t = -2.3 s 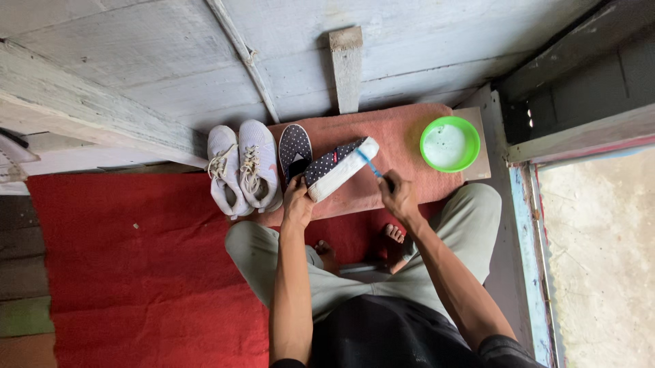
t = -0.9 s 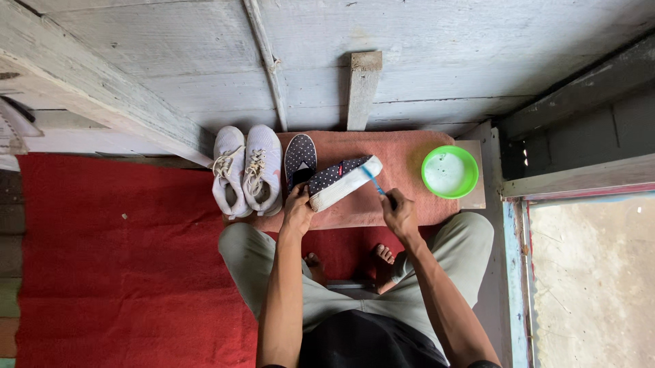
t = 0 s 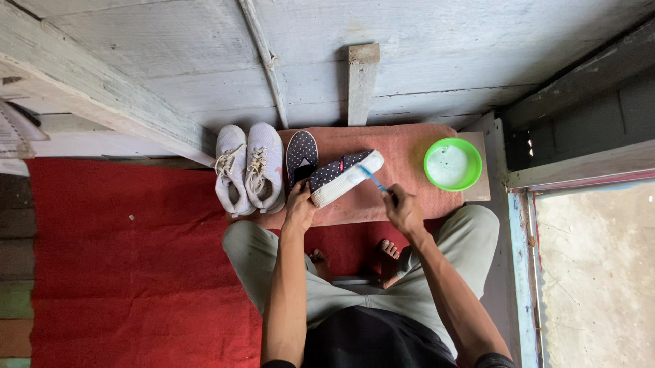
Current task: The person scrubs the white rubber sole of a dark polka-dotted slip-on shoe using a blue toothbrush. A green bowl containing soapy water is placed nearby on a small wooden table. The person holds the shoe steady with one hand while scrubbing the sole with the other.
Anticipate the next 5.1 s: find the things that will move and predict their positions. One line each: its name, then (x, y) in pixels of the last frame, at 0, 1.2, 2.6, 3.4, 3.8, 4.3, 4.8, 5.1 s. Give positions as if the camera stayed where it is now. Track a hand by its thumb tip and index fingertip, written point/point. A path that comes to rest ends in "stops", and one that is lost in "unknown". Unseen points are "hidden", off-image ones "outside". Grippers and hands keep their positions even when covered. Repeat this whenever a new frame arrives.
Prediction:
blue toothbrush: (379, 184) (388, 176) (383, 178) (383, 180) (385, 176) (388, 169) (392, 171) (396, 167)
right hand: (384, 195)/(387, 195) (391, 185)/(392, 189) (387, 187)/(387, 190) (389, 189)/(389, 193) (389, 186)/(391, 191) (390, 179)/(393, 184) (395, 180)/(395, 184) (399, 177)/(398, 182)

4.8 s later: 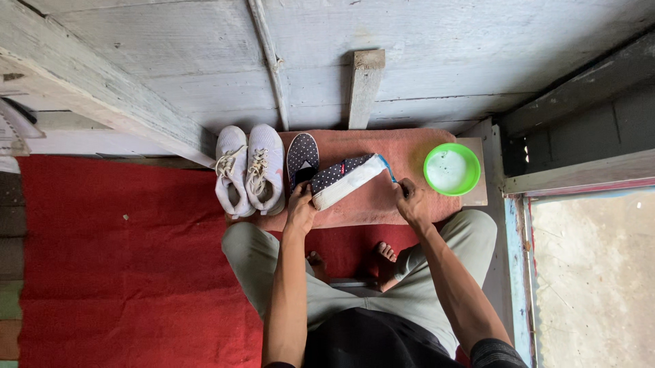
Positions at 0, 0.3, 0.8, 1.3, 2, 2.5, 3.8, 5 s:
dark polka-dotted slip-on shoe: (346, 179) (346, 180) (346, 181) (345, 180) (344, 181) (344, 181) (351, 177) (363, 175)
blue toothbrush: (392, 175) (395, 172) (394, 175) (388, 182) (392, 179) (386, 183) (385, 187) (381, 192)
left hand: (310, 181)/(313, 178) (310, 181)/(313, 178) (310, 183)/(313, 180) (310, 182)/(313, 179) (309, 182)/(313, 179) (310, 183)/(313, 180) (320, 178)/(321, 175) (338, 171)/(338, 169)
right hand: (395, 184)/(395, 188) (398, 181)/(397, 187) (398, 185)/(398, 188) (393, 191)/(393, 195) (394, 187)/(396, 188) (389, 193)/(391, 197) (387, 200)/(387, 205) (385, 208)/(384, 214)

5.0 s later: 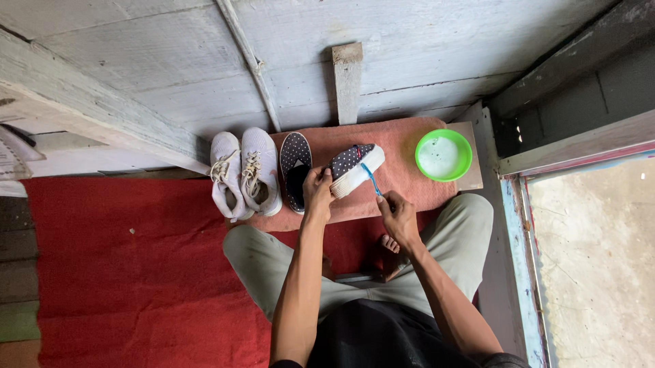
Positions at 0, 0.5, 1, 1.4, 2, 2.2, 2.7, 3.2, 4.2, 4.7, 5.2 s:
dark polka-dotted slip-on shoe: (355, 169) (354, 170) (351, 168) (350, 170) (349, 171) (348, 170) (346, 171) (341, 174) stops
blue toothbrush: (374, 183) (373, 186) (361, 189) (362, 190) (368, 184) (368, 184) (362, 188) (372, 181) (370, 182) (379, 175) (377, 179)
left hand: (330, 166)/(330, 164) (328, 166)/(327, 164) (323, 167)/(323, 166) (322, 170)/(322, 168) (320, 171)/(320, 169) (318, 172)/(319, 170) (313, 174)/(314, 171) (307, 180)/(309, 177) stops
right hand: (379, 199)/(379, 205) (379, 200)/(377, 205) (368, 202)/(370, 208) (370, 201)/(372, 205) (374, 197)/(374, 201) (373, 197)/(376, 199) (369, 201)/(372, 202) (376, 192)/(379, 193) (377, 193)/(378, 193) (384, 185)/(384, 187) (382, 188)/(382, 191)

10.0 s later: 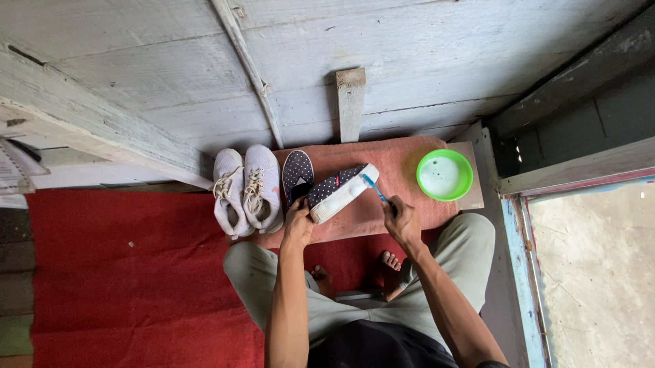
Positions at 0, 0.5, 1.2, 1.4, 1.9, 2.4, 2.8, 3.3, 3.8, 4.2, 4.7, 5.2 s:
dark polka-dotted slip-on shoe: (342, 192) (341, 191) (341, 191) (340, 190) (341, 191) (341, 191) (340, 191) (346, 186) (353, 185) stops
blue toothbrush: (379, 191) (381, 192) (374, 194) (362, 204) (365, 199) (367, 198) (369, 197) (360, 207) (375, 198) (369, 204) (366, 206) (375, 197)
left hand: (307, 196)/(310, 192) (306, 196)/(309, 193) (307, 197)/(309, 193) (306, 197)/(309, 194) (305, 198)/(308, 194) (306, 197)/(308, 194) (306, 197)/(308, 194) (314, 189)/(316, 187) (325, 183)/(325, 182) (329, 182)/(329, 182) (327, 184)/(328, 185) (325, 185)/(325, 185)
right hand: (384, 203)/(387, 207) (386, 208)/(387, 211) (379, 207)/(382, 211) (369, 215)/(373, 218) (372, 212)/(375, 216) (373, 211)/(375, 214) (374, 210)/(376, 214) (366, 220)/(368, 225) (380, 212)/(380, 218) (376, 218)/(377, 223) (373, 221)/(375, 224) (380, 211)/(382, 215)

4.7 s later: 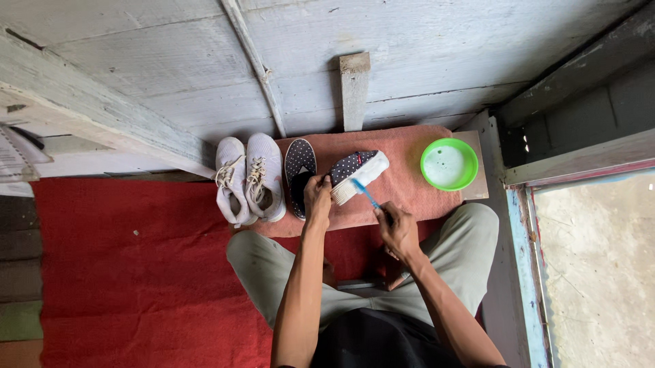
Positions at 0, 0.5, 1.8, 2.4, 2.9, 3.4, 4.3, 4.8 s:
dark polka-dotted slip-on shoe: (358, 175) (357, 175) (346, 179) stops
blue toothbrush: (369, 196) (379, 187) (382, 181) (367, 190) (383, 181) (374, 187) (374, 189) (365, 192)
left hand: (330, 174)/(331, 175) (328, 175)/(328, 176) (314, 183)/(315, 181) stops
right hand: (377, 211)/(379, 215) (384, 202)/(386, 205) (386, 195)/(387, 198) (373, 200)/(378, 206) (386, 194)/(388, 198) (381, 199)/(384, 203) (380, 203)/(382, 203) (373, 206)/(376, 207)

